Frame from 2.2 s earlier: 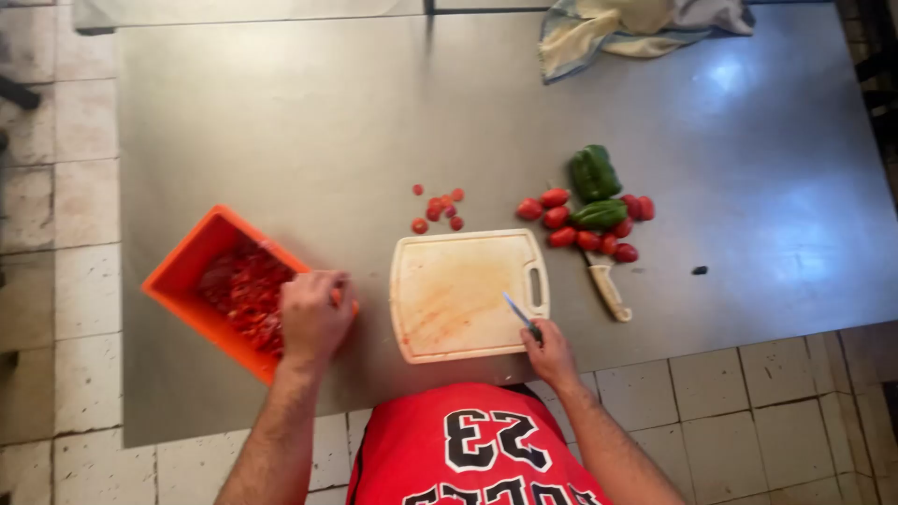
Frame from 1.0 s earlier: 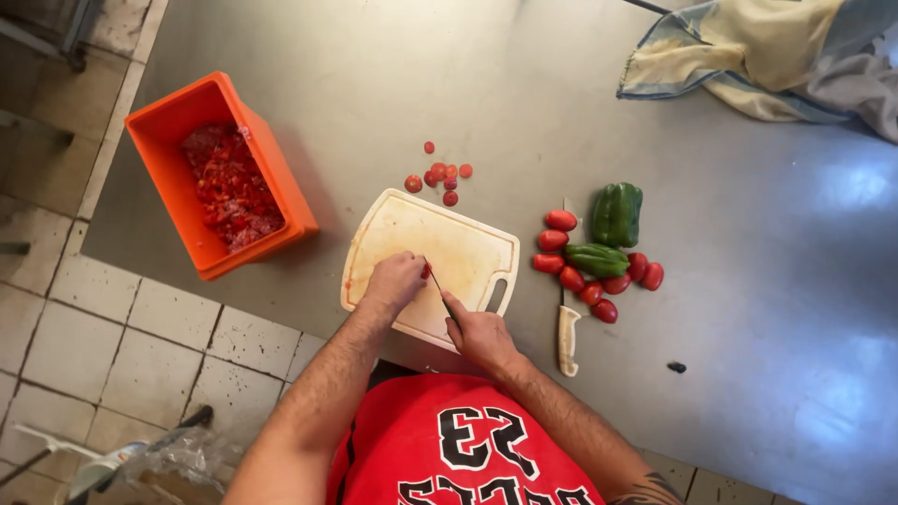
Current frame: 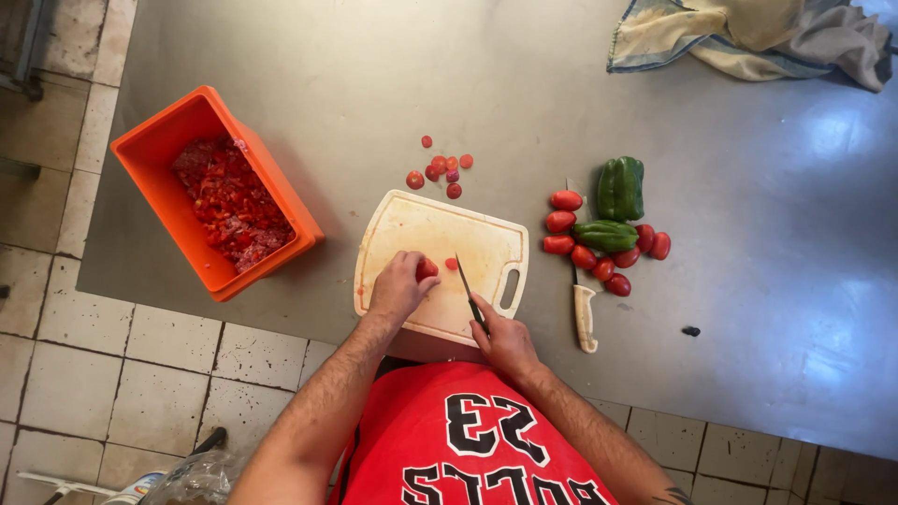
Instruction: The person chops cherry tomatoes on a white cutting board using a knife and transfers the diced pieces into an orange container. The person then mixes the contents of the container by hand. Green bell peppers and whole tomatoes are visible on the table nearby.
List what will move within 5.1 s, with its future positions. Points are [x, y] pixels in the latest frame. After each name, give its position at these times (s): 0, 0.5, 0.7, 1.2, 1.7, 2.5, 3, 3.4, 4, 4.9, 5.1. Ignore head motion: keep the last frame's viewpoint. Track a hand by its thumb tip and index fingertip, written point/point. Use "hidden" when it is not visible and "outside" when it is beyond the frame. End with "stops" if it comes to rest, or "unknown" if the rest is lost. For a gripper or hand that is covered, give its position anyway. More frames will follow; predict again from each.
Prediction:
small dark-handled knife: [470, 297] [450, 291] [439, 278] [472, 328] [504, 322] [444, 312] [435, 293] [446, 313] [431, 288] [427, 288] [433, 307]
left hand: [436, 281]/[423, 259] [431, 283]/[428, 267] [430, 284]/[427, 268] [441, 273]/[455, 254] [455, 209]/[447, 170] [432, 290]/[422, 275] [435, 289]/[422, 275] [431, 291]/[421, 272] [427, 279]/[419, 277] [428, 286]/[416, 276] [429, 289]/[415, 274]
right hand: [475, 325]/[473, 293] [456, 317]/[447, 290] [447, 303]/[438, 276] [486, 359]/[475, 328] [510, 356]/[508, 325] [448, 337]/[444, 307] [443, 323]/[439, 294] [451, 345]/[448, 314] [436, 318]/[433, 291] [435, 319]/[429, 291] [438, 329]/[434, 300]

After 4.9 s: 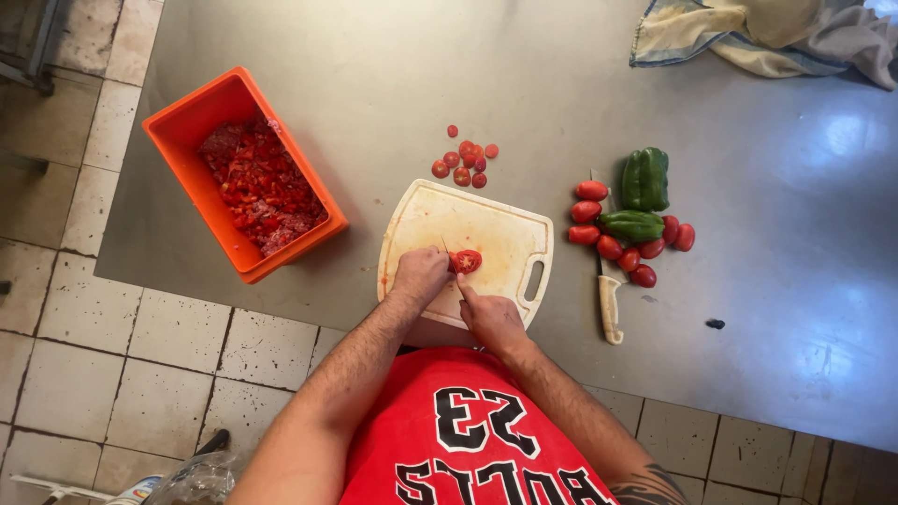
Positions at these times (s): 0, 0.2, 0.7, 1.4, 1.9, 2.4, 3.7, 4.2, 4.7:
small dark-handled knife: [456, 274] [461, 293] [459, 284] [454, 272] [496, 327] [496, 297] [503, 301] [500, 290] [495, 291]
left hand: [452, 275]/[441, 264] [453, 278]/[440, 263] [454, 275]/[440, 263] [450, 272]/[439, 264] [460, 278]/[467, 249] [456, 287]/[455, 268] [478, 292]/[476, 279] [481, 259]/[474, 244] [469, 272]/[470, 256]
right hand: [463, 305]/[458, 276] [466, 315]/[461, 286] [468, 314]/[458, 284] [462, 306]/[457, 284] [502, 362]/[499, 329] [494, 328]/[498, 293] [504, 333]/[508, 303] [500, 321]/[505, 291] [493, 321]/[495, 291]

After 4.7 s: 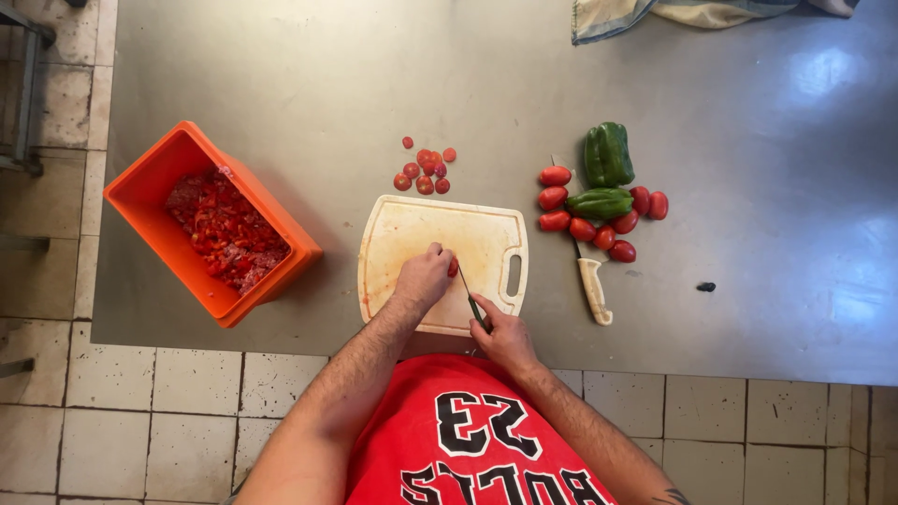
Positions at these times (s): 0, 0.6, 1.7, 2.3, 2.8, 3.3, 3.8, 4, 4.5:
small dark-handled knife: [470, 295] [471, 295] [452, 287] [448, 286] [473, 327] [461, 303] [452, 302] stops
left hand: [446, 280]/[444, 264] [458, 280]/[443, 265] [446, 286]/[434, 270] [444, 280]/[434, 271] [442, 281]/[443, 256] [436, 288]/[437, 273] [439, 295]/[427, 272] [441, 292]/[427, 273] [445, 284]/[429, 265]
right hand: [473, 325]/[471, 295] [472, 319]/[471, 289] [458, 314]/[449, 285] [456, 309]/[446, 285] [483, 360]/[474, 330] [463, 330]/[461, 299] [456, 329]/[450, 298] stops

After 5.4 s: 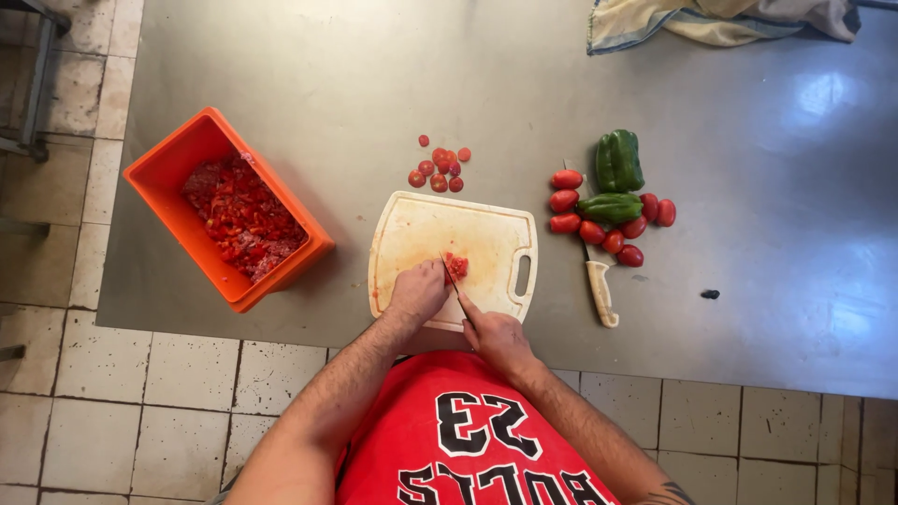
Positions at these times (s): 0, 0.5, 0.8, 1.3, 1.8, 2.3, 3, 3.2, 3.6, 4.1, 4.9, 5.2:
white cutting board: [453, 264] [453, 264] [453, 264] [453, 264] [453, 264] [453, 264] [452, 270] [457, 267] [470, 272] [312, 169] [287, 168] [305, 202]
small dark-handled knife: [457, 292] [451, 284] [448, 286] [454, 294] [442, 286] [449, 295] [537, 274] [540, 267] [580, 274] [448, 169] [412, 228] [431, 226]
red plum tomato: [455, 268] [455, 269] [452, 269] [451, 269] [452, 271] [450, 273] [447, 275] [448, 275] [460, 281] [218, 214] hidden hidden
left hand: [450, 286]/[437, 270] [440, 278]/[439, 278] [439, 279]/[437, 277] [443, 287]/[433, 273] [433, 278]/[432, 282] [427, 276]/[427, 278] [393, 288]/[366, 274] [394, 273]/[371, 273] [371, 272]/[374, 281] [216, 258]/[164, 212] [147, 202]/[164, 187] [160, 185]/[154, 158]
right hand: [465, 325]/[457, 292] [456, 320]/[450, 289] [456, 320]/[449, 291] [461, 326]/[453, 294] [453, 319]/[446, 291] [457, 328]/[451, 305] [523, 298]/[540, 293] [521, 294]/[540, 290] [541, 282]/[565, 283] [408, 194]/[422, 210] [380, 232]/[380, 261] [401, 241]/[406, 259]

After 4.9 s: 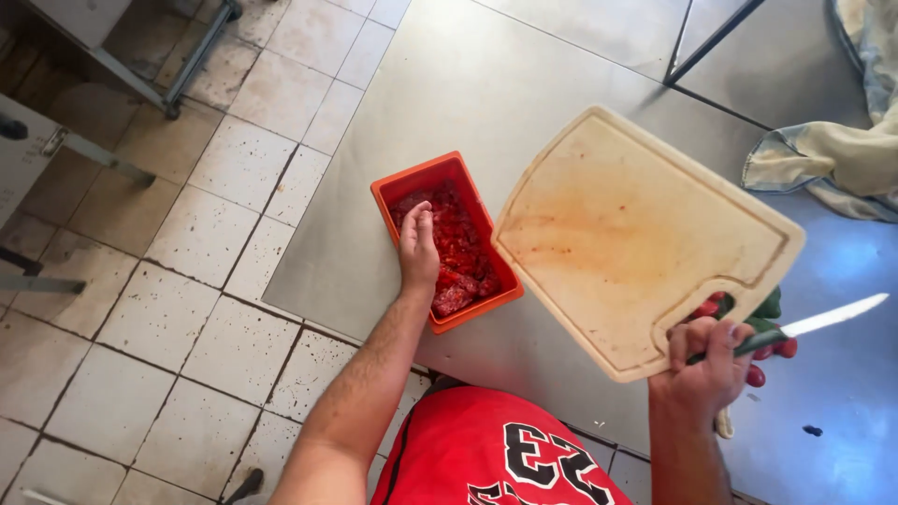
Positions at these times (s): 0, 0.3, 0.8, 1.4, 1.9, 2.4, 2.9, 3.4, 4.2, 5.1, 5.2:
white cutting board: [643, 241] [599, 262] [670, 319] [613, 357] stops
small dark-handled knife: [790, 330] [744, 321] [809, 380] [716, 381] [775, 440] [714, 412] [643, 384] [627, 383] [634, 382] [668, 422] [670, 422]
red plum tomato: [704, 327] [704, 327] [704, 327] [704, 327] [715, 330] [664, 340] [595, 355] [599, 358] [591, 356] [595, 362] [596, 363]
left hand: [424, 215]/[429, 204] [456, 207]/[451, 183] [494, 249]/[479, 235] [621, 354]/[608, 318] [714, 350]/[731, 331] [672, 355]/[677, 335] [598, 359]/[593, 356] [599, 357]/[597, 357] [588, 362]/[584, 350] [616, 366]/[618, 366] [617, 342]/[619, 333]
right hand: [730, 319]/[727, 343] [700, 324]/[699, 340] [773, 375]/[772, 391] [702, 387]/[695, 392] [774, 455]/[744, 466] [712, 431]/[698, 428] [656, 413]/[644, 385] [638, 417]/[629, 387] [645, 412]/[634, 382] [679, 457]/[667, 424] [678, 454]/[669, 421]

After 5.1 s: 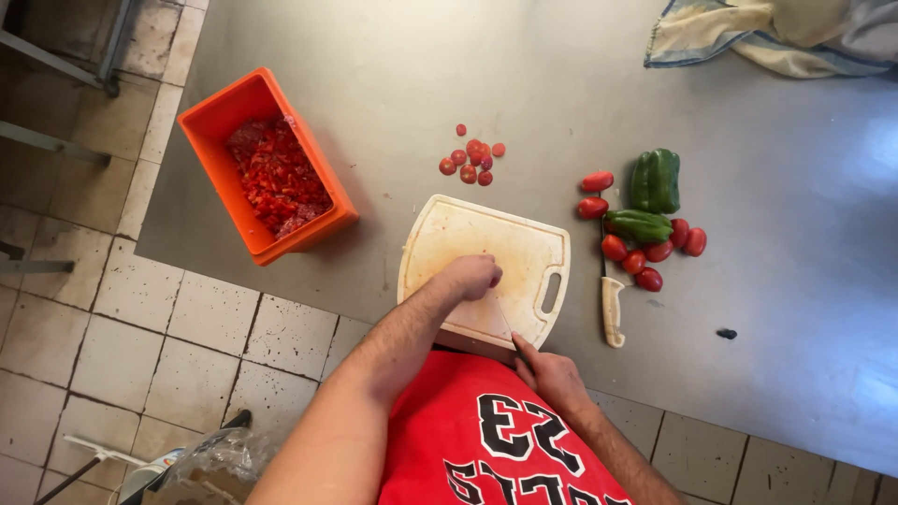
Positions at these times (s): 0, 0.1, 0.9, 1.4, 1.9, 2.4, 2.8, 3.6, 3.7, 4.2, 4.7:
small dark-handled knife: [511, 331] [514, 332] [518, 319] [476, 305] [464, 290] [466, 304] [469, 307] [462, 297] [459, 292] [461, 301] [466, 310]
left hand: [486, 282]/[489, 282] [485, 258]/[489, 247] [470, 227]/[463, 208] [459, 294]/[447, 273] [457, 295]/[445, 274] [460, 291]/[444, 280] stops
right hand: [517, 365]/[512, 333] [517, 362]/[515, 330] [521, 352]/[519, 317] [485, 333]/[477, 305] [477, 320]/[465, 294] [479, 329]/[466, 303] [480, 334]/[468, 308] [469, 318]/[457, 292] [469, 317]/[458, 291] [472, 327]/[458, 301] [475, 339]/[466, 312]

